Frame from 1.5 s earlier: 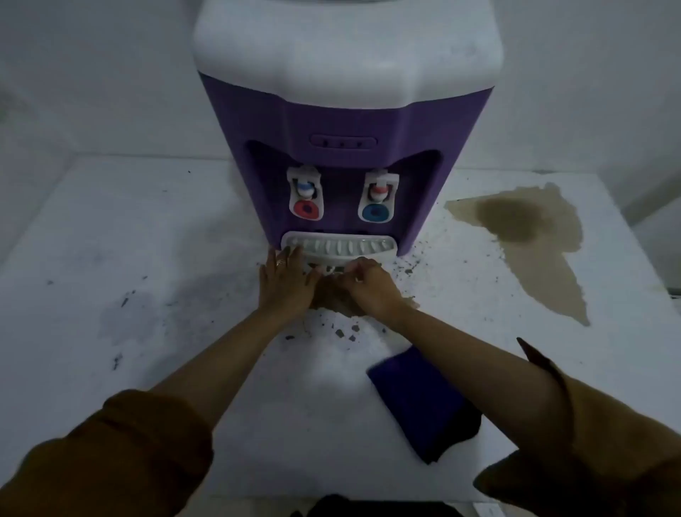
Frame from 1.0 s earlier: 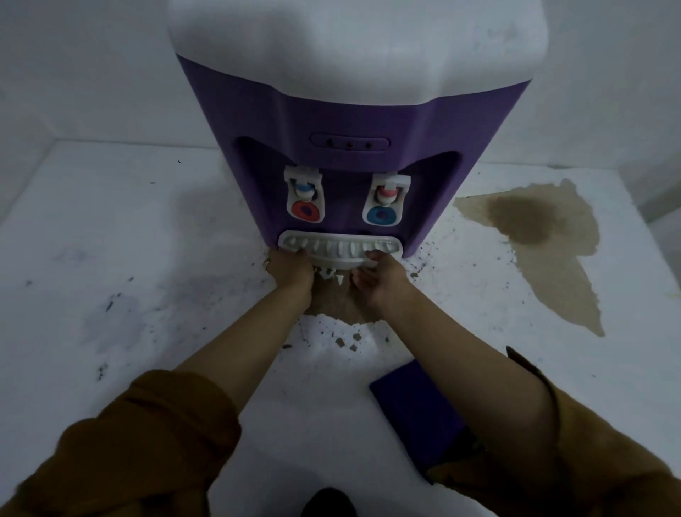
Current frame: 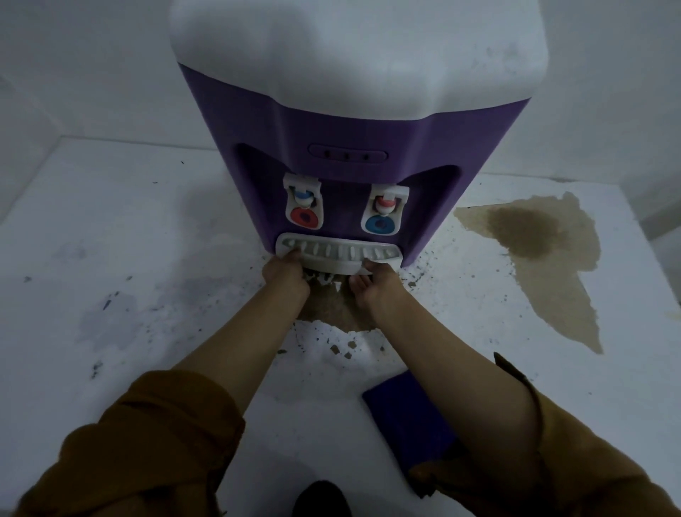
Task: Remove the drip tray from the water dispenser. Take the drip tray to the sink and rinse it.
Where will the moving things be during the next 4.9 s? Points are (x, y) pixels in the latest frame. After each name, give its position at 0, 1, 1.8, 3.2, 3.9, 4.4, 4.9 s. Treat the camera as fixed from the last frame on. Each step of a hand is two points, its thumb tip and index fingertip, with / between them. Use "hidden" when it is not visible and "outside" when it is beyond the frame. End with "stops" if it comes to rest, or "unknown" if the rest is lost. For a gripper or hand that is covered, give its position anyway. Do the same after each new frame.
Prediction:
white slotted drip tray: (338, 254) (262, 387) outside hidden hidden hidden hidden
left hand: (305, 250)/(298, 255) (206, 408)/(203, 392) outside unknown
right hand: (356, 259)/(358, 262) (298, 387)/(298, 376) outside unknown

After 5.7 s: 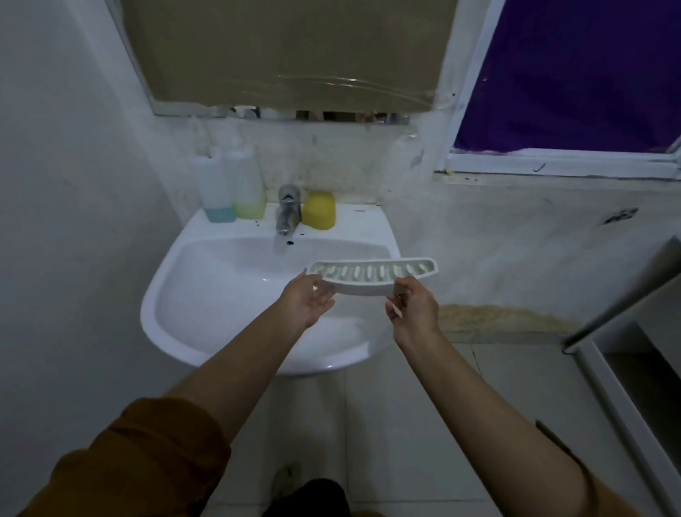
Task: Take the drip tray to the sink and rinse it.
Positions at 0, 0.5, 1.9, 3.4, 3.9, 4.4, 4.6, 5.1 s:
white slotted drip tray: (371, 274) (305, 251) (275, 266) (294, 251) (296, 256) (296, 261) (311, 261) (269, 261)
left hand: (323, 280)/(316, 272) (274, 276)/(282, 279) (241, 253)/(234, 252) (267, 235)/(260, 234) (269, 243)/(264, 242) (264, 247)/(265, 246) (275, 242)/(279, 244) (229, 246)/(236, 246)
right hand: (393, 281)/(398, 279) (310, 246)/(322, 239) (283, 234)/(279, 197) (291, 221)/(280, 185) (288, 216)/(279, 181) (326, 260)/(343, 245) (344, 257)/(359, 251) (304, 257)/(315, 249)

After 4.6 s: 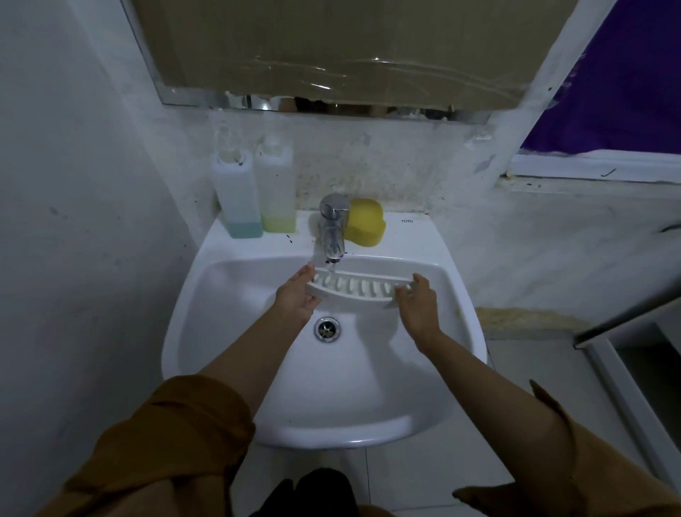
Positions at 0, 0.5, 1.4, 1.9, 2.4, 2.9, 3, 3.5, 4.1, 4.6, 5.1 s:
white slotted drip tray: (360, 288) (308, 287) (316, 288) (311, 285) (312, 286) (324, 285) (322, 286) (322, 293) stops
left hand: (316, 267)/(318, 266) (260, 271)/(266, 269) (273, 265)/(269, 259) (267, 256)/(258, 253) (270, 259)/(261, 253) (284, 263)/(278, 258) (282, 267)/(279, 260) (289, 287)/(280, 278) (292, 289)/(281, 279) (294, 287)/(284, 277) (297, 287)/(294, 281)
right hand: (401, 286)/(414, 275) (352, 284)/(360, 271) (363, 295)/(364, 289) (355, 298)/(348, 289) (348, 296)/(345, 288) (357, 292)/(356, 286) (354, 291)/(356, 285) (353, 294)/(358, 287) (345, 299)/(362, 287) (339, 292)/(361, 285) (336, 291)/(355, 282)

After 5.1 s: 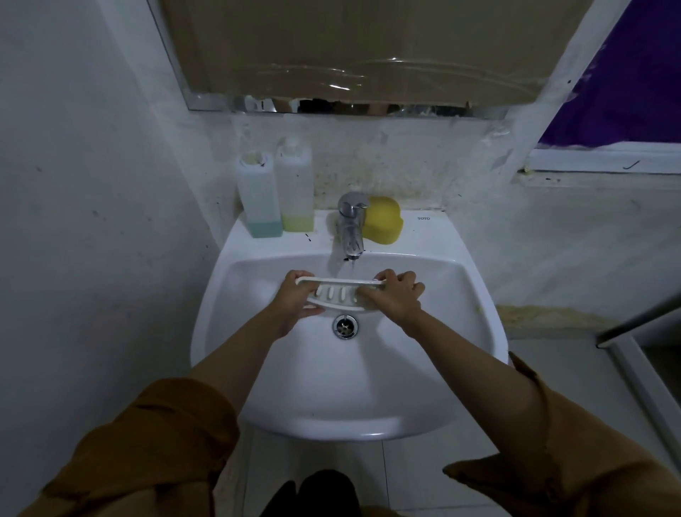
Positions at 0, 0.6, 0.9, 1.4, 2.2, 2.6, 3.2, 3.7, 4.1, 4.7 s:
white slotted drip tray: (343, 293) (341, 292) (345, 292) (372, 290) (376, 285) (327, 278) (338, 270) (340, 275) (345, 282) (423, 291)
left hand: (317, 284)/(314, 278) (329, 291)/(319, 275) (337, 291)/(326, 276) (353, 284)/(346, 273) (347, 267)/(341, 263) (300, 244)/(291, 237) (356, 260)/(352, 239) (358, 251)/(351, 235) (363, 255)/(355, 241) (447, 297)/(452, 270)
right hand: (355, 288)/(374, 279) (346, 291)/(367, 287) (347, 288)/(375, 286) (399, 278)/(406, 282) (414, 289)/(408, 278) (370, 296)/(367, 289) (369, 286)/(367, 270) (370, 249)/(364, 199) (373, 268)/(369, 215) (390, 318)/(392, 297)

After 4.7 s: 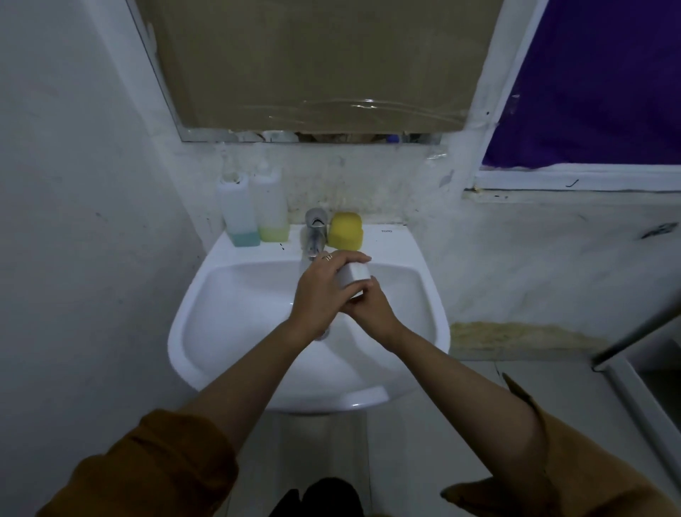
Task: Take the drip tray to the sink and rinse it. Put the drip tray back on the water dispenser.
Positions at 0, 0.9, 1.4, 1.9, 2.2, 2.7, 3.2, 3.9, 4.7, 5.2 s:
white slotted drip tray: (354, 277) (431, 293) (421, 287) (517, 295) (657, 342) outside outside outside outside outside
left hand: (370, 280)/(371, 257) (376, 278)/(392, 275) (344, 285)/(356, 299) (407, 279)/(414, 292) (512, 305)/(526, 315) outside/(636, 347) outside outside/(668, 341) outside outside
right hand: (331, 303)/(333, 285) (409, 290)/(429, 272) (428, 272)/(433, 269) (526, 286)/(523, 279) (669, 328)/(651, 319) outside outside outside outside outside

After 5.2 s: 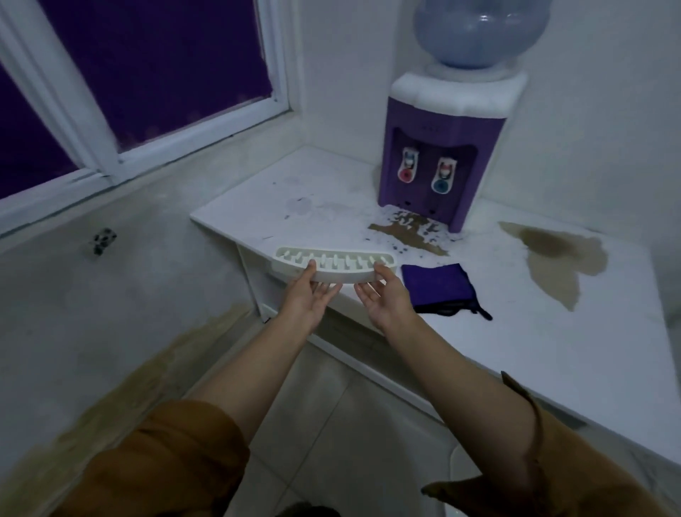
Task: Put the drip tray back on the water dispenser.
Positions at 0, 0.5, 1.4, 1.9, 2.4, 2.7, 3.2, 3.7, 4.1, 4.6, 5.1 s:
white slotted drip tray: (334, 264) (389, 217) (416, 205) (415, 207) (415, 209) stops
left hand: (320, 263)/(321, 264) (379, 214)/(379, 217) (407, 204)/(394, 202) (406, 207)/(391, 205) (406, 206)/(390, 207) (404, 210)/(390, 207) (408, 195)/(397, 209) (408, 196)/(402, 210) (406, 198)/(402, 212) (400, 202)/(392, 215) (400, 203)/(393, 210)
right hand: (368, 264)/(366, 265) (414, 222)/(412, 223) (430, 209)/(431, 209) (428, 209)/(429, 210) (428, 210)/(431, 217) (428, 211)/(431, 216) (430, 209)/(431, 213) (440, 209)/(436, 216) (441, 208)/(441, 210) (440, 209)/(437, 218) (437, 210)/(435, 216)

